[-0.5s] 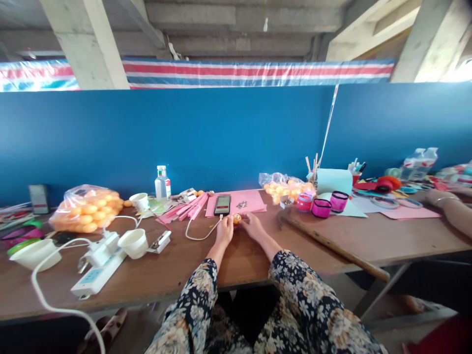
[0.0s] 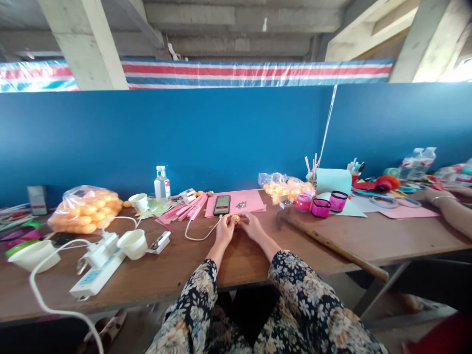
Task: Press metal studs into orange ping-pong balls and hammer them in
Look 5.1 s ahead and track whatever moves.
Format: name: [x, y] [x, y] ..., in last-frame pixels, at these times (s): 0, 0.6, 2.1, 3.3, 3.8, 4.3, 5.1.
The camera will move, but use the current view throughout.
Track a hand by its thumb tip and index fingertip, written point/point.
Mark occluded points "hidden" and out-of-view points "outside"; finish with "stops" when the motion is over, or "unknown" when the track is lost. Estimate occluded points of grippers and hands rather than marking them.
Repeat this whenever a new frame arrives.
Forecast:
claw hammer with wooden handle: [329, 245] [329, 245] [327, 247] [272, 264] stops
right hand: [238, 222]/[237, 216] [238, 222]/[236, 215] [293, 225]/[293, 222] [251, 222]/[254, 227] [249, 227]/[252, 228] stops

